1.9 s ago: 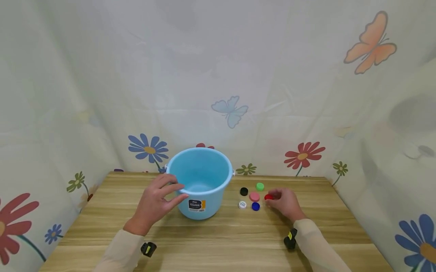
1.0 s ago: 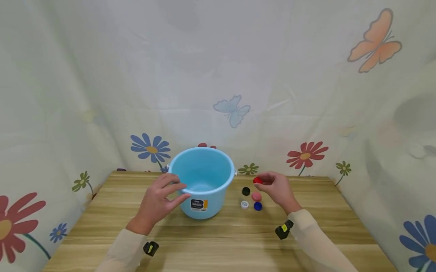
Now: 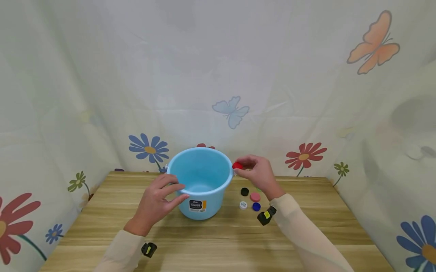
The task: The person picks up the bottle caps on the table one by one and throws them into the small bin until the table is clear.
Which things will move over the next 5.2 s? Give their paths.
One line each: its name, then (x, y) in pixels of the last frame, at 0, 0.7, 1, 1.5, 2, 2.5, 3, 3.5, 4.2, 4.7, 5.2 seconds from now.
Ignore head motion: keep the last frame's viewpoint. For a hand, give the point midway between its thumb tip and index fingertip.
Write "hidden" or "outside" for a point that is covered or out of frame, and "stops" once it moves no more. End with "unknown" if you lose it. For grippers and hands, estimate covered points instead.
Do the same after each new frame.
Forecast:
red bottle cap: (238, 165) (226, 163) (224, 163) (224, 163) (222, 163) hidden hidden hidden hidden hidden hidden
right hand: (230, 166) (219, 163) (217, 163) (216, 162) (216, 162) (215, 161) (221, 161) (231, 167) (239, 176) (242, 183) (245, 190)

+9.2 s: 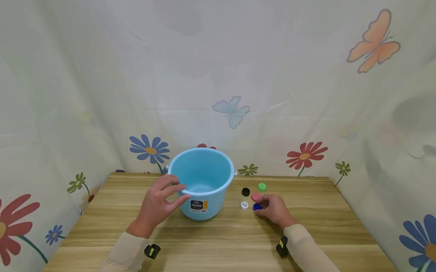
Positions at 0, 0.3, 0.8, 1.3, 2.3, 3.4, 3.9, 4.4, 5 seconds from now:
blue bottle cap: (257, 207) (257, 207) (257, 207) (257, 206) (256, 194) (247, 173) (241, 167) (234, 163) (227, 162)
right hand: (250, 206) (250, 206) (250, 205) (249, 205) (248, 192) (241, 172) (234, 167) (228, 163) (221, 161)

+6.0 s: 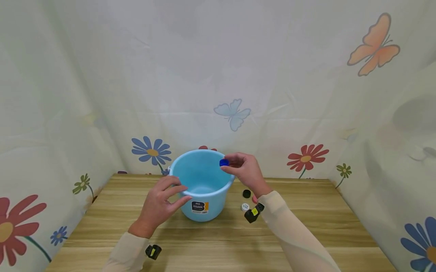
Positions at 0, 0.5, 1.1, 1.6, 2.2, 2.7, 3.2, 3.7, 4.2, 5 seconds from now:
right hand: (218, 162) (219, 158) (222, 160) (231, 163) (239, 170) (244, 174) (248, 180) (250, 187) (251, 190) (252, 194)

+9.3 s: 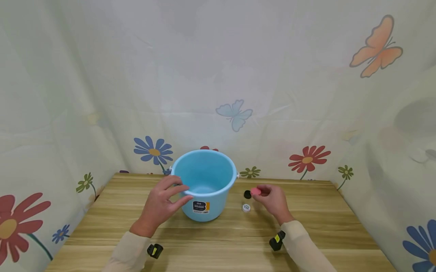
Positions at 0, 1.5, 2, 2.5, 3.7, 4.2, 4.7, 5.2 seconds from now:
pink bottle cap: (255, 192) (245, 169) (236, 166) (230, 166) (222, 171) hidden hidden hidden
right hand: (250, 189) (238, 168) (230, 165) (224, 165) (220, 162) (224, 161) (233, 162) (243, 165)

